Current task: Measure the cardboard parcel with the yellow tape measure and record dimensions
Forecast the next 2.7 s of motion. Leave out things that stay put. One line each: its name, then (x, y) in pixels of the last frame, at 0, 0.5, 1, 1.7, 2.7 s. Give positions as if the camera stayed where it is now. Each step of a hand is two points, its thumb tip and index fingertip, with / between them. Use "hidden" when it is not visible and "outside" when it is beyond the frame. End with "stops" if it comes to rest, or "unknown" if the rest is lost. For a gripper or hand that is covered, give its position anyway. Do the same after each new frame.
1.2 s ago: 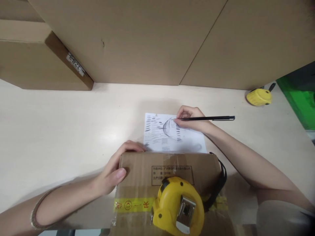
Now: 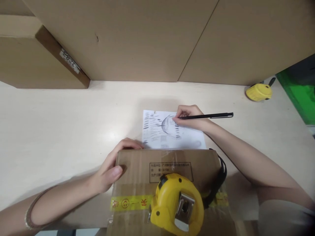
black pen: (204, 117) (204, 117) (204, 117) (204, 118) (179, 112)
right hand: (173, 121)/(178, 120) (173, 122)/(178, 121) (173, 122)/(178, 121) (173, 122)/(179, 121) (176, 121)/(196, 124)

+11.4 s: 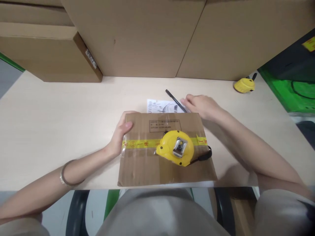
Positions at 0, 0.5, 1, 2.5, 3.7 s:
black pen: (176, 101) (193, 90) (207, 97) stops
left hand: (132, 120)/(137, 118) (128, 122)/(138, 117) (126, 124)/(141, 117) stops
right hand: (181, 100)/(186, 107) (179, 99)/(186, 100) (177, 104)/(184, 101) stops

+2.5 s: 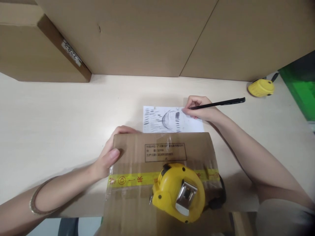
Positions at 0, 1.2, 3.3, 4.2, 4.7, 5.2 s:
yellow tape measure with metal clip: (180, 193) (180, 193) (126, 184) (189, 178) (198, 166) (205, 158)
black pen: (216, 104) (215, 106) (181, 123) (181, 123) (181, 123) hidden
left hand: (113, 154)/(135, 136) (111, 155)/(135, 135) (104, 161)/(135, 146) (114, 163)/(132, 148) outside/(173, 233) (166, 231)/outside
right hand: (180, 112)/(189, 110) (181, 112)/(189, 110) (132, 192)/(102, 181) (181, 197)/(173, 171) unknown

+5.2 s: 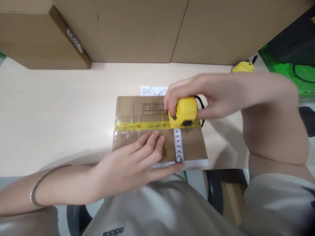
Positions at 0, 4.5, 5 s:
yellow tape measure with metal clip: (184, 112) (174, 135) (174, 135)
left hand: (155, 169)/(184, 164) (127, 106)/(133, 103) (122, 105)/(129, 106)
right hand: (180, 107)/(170, 109) (177, 106)/(174, 104) (189, 95)/(188, 98)

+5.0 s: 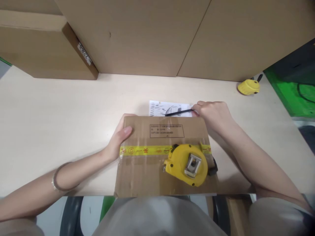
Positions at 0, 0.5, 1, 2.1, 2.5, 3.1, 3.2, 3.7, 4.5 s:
black pen: (181, 112) (214, 104) (211, 105) (213, 106) stops
left hand: (131, 125)/(136, 122) (126, 128)/(136, 123) (125, 128)/(137, 122) (124, 127)/(136, 123) stops
right hand: (196, 111)/(195, 113) (183, 106)/(191, 105) (180, 112)/(186, 110) (181, 113)/(188, 112) stops

